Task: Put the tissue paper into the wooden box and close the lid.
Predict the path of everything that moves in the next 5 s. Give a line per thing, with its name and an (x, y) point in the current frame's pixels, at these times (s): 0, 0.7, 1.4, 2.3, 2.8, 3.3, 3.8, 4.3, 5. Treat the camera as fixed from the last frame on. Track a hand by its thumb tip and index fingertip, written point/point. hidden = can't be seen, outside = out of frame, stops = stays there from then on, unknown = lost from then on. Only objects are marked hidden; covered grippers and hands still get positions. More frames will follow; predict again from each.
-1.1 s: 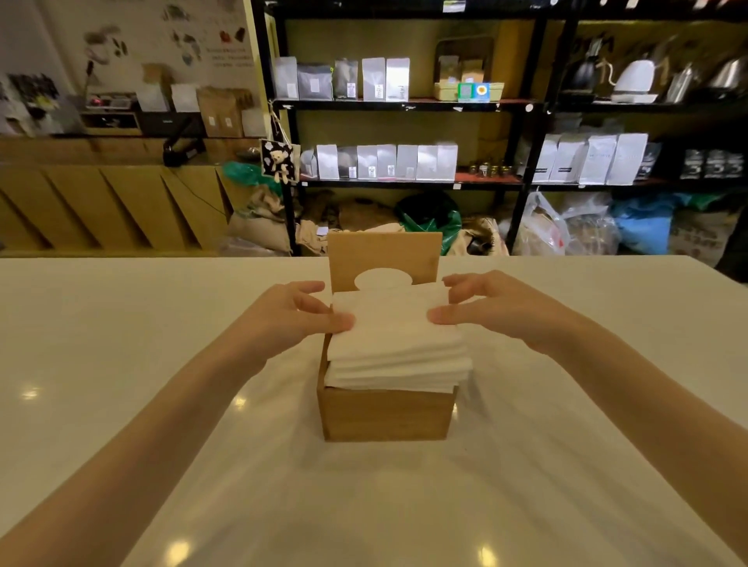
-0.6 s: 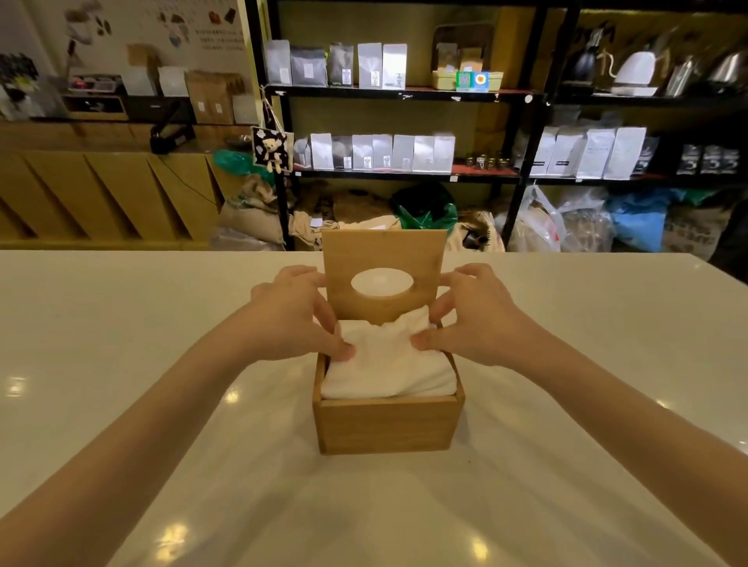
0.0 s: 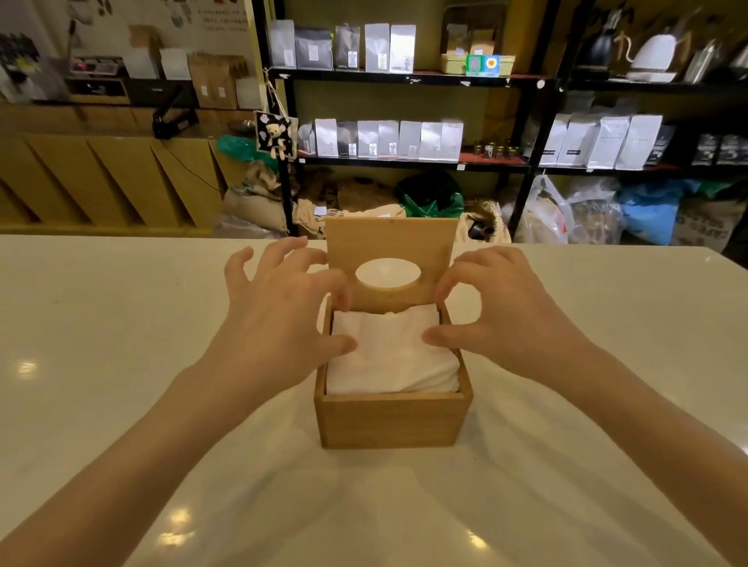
stack of white tissues: (392, 353) (393, 354) (391, 359) (389, 359) (389, 358) (388, 362) (389, 364) (399, 375) (399, 375)
left hand: (366, 332)/(357, 303) (368, 379)/(361, 310) (357, 382)/(359, 321) (334, 373)/(331, 339) (375, 380)/(363, 327) (382, 354)/(377, 327) (385, 362)/(382, 340) (367, 245)/(367, 178) (378, 352)/(376, 327)
right hand: (416, 328)/(426, 294) (409, 364)/(402, 313) (421, 379)/(408, 320) (432, 379)/(434, 343) (386, 386)/(392, 324) (387, 350)/(389, 331) (389, 354)/(393, 341) (437, 226)/(430, 190) (453, 344)/(437, 324)

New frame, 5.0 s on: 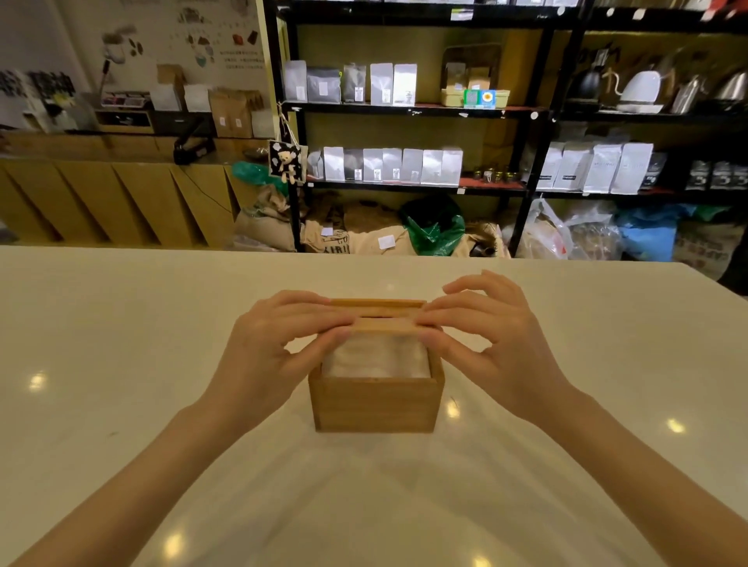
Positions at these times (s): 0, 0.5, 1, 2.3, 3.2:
stack of white tissues: (376, 357) (376, 357) (369, 340) (370, 331) (366, 315)
left hand: (356, 326)/(359, 313) (350, 371)/(353, 357) (377, 359)/(371, 304) (378, 359)/(368, 295) (374, 360)/(376, 305)
right hand: (419, 325)/(410, 313) (427, 370)/(411, 351) (376, 324)/(364, 317) (368, 312)/(366, 314) (375, 288)/(374, 287)

